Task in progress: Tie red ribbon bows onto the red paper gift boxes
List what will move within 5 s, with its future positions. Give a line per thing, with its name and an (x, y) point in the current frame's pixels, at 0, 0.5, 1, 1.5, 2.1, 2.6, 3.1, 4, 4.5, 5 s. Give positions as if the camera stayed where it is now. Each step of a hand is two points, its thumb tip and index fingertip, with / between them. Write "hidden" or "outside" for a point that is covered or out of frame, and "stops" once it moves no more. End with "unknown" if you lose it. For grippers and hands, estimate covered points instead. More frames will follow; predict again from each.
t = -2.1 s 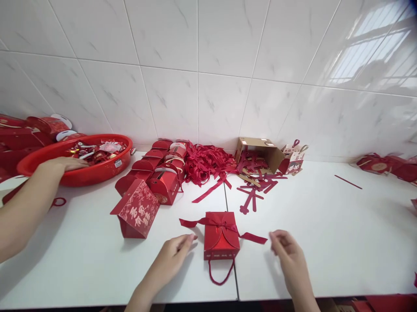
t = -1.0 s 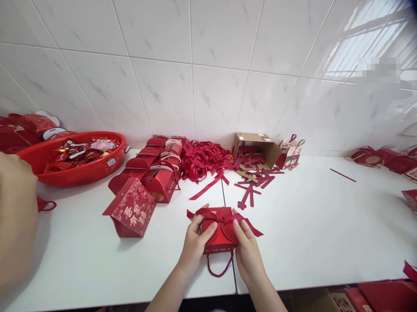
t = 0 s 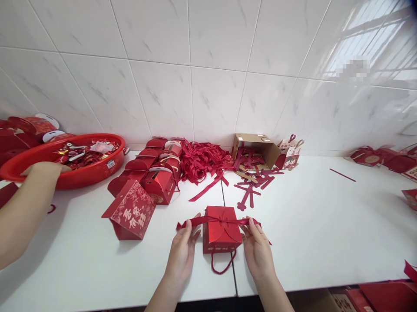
square red gift box with cord handle: (221, 229) (216, 231) (217, 242) (215, 234) (214, 234) (213, 231) stops
red satin ribbon: (221, 220) (216, 222) (219, 216) (215, 221) (219, 223) (212, 216) (216, 218) (222, 221) (216, 220) (216, 220)
left hand: (191, 219)/(200, 216) (189, 198)/(195, 197) (223, 186)/(231, 194) (206, 228)/(203, 222) (221, 224)/(221, 234) (207, 214)/(206, 221) (215, 219)/(215, 227) (205, 217)/(197, 226) (189, 210)/(188, 206) unknown
right hand: (250, 219)/(248, 223) (258, 199)/(259, 199) (234, 189)/(227, 192) (230, 232)/(229, 215) (217, 237)/(213, 210) (217, 235)/(213, 209) (217, 235)/(212, 210) (285, 200)/(279, 214) (276, 206)/(275, 206) (246, 225)/(238, 230)

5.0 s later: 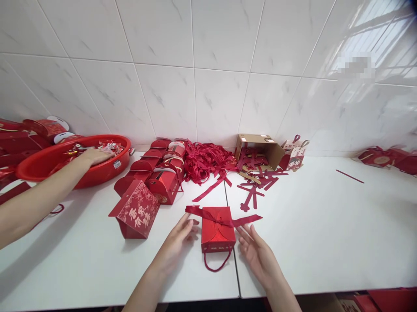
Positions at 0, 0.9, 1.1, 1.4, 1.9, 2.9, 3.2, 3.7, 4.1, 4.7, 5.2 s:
right hand: (249, 226)/(242, 230) (238, 190)/(236, 188) (237, 187)/(233, 184) (242, 187)/(239, 185) (258, 211)/(260, 212) (224, 229)/(219, 213) (224, 231)/(218, 213) (224, 231)/(217, 213) (221, 229)/(218, 214) (251, 213)/(245, 213) (276, 207)/(269, 211)

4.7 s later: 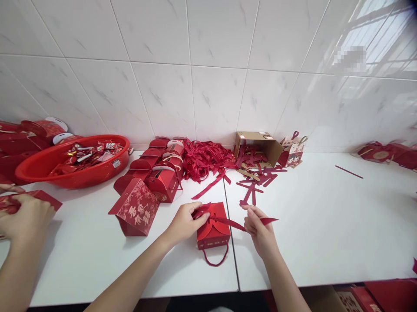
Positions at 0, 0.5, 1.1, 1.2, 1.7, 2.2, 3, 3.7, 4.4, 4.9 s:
square red gift box with cord handle: (212, 225) (217, 229) (225, 229) (224, 230) (224, 233) (220, 245) (224, 237) (220, 234) (219, 237) (218, 234)
red satin ribbon: (218, 219) (221, 221) (224, 222) (223, 222) (223, 227) (223, 233) (223, 224) (222, 227) (218, 229) (216, 225)
left hand: (209, 214)/(205, 220) (206, 216)/(204, 217) (199, 218)/(198, 220) (210, 217)/(205, 223) (206, 218)/(199, 235) (213, 234)/(217, 243) (213, 223)/(218, 232) (212, 233)/(225, 231) (195, 230)/(199, 232) (205, 221)/(202, 231)
right hand: (249, 209)/(243, 209) (273, 202)/(267, 207) (249, 216)/(247, 214) (238, 218)/(239, 222) (245, 227)/(252, 239) (246, 231)/(246, 238) (226, 219)/(226, 226) (227, 236)/(230, 236) (236, 231)/(237, 232) (237, 224)/(239, 229)

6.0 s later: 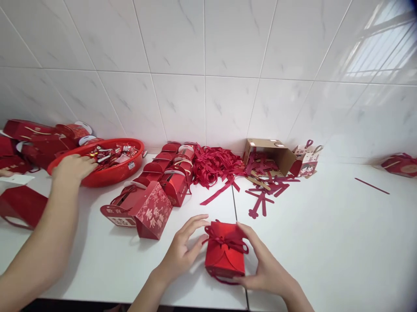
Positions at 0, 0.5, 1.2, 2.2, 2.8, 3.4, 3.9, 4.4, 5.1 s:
square red gift box with cord handle: (225, 251) (383, 188) (383, 188) (383, 188) (383, 188) (383, 188) (383, 188) (383, 188) hidden
red satin ribbon: (225, 240) (387, 179) (387, 179) (387, 179) (387, 179) (387, 179) (387, 179) (387, 179) hidden
red peaked gift box with gold floral print: (152, 211) (152, 213) (235, 231) (252, 230) (248, 225) (245, 221) (214, 216) (213, 219) (213, 219)
dark red strap with brass fastener: hidden hidden hidden hidden hidden (275, 171) (268, 169) (247, 265) (239, 259)
left hand: (202, 236)/(209, 230) (146, 218)/(122, 219) (223, 246)/(227, 242) (225, 231)/(216, 212) (165, 153)/(147, 130) (166, 156)/(162, 144) (204, 216)/(187, 202) (236, 267)/(245, 268) (230, 256)/(236, 261)
right hand: (239, 279)/(237, 226) (304, 239)/(337, 232) (253, 255)/(263, 218) (285, 164)/(283, 165) (269, 168)/(272, 167) (271, 167)/(273, 166) (268, 166)/(269, 168) (256, 266)/(254, 277) (238, 266)/(239, 258)

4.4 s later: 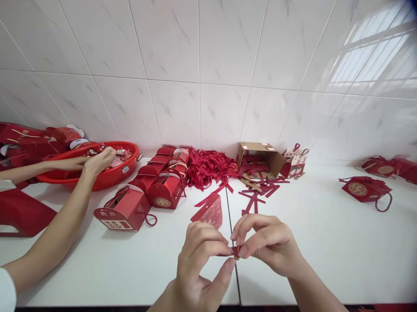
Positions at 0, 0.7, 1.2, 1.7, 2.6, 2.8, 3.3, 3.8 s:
red peaked gift box with gold floral print: (210, 213) (210, 213) (210, 213) (210, 213) (207, 218) (219, 228) (221, 234) (221, 234)
dark red strap with brass fastener: (236, 252) (229, 250) (224, 268) (218, 293) (240, 269) (241, 238) (223, 227) (223, 227)
left hand: (226, 256)/(234, 255) (222, 249)/(226, 251) (215, 263)/(220, 254) (216, 284)/(214, 294) (208, 219)/(192, 198) (214, 223)/(200, 200) (219, 226)/(219, 228) (219, 227)/(218, 229)
right hand: (243, 253)/(240, 260) (229, 257)/(229, 248) (226, 266)/(223, 262) (220, 294)/(214, 305) (244, 256)/(245, 254) (240, 239)/(241, 241) (229, 233)/(226, 232) (229, 233)/(224, 232)

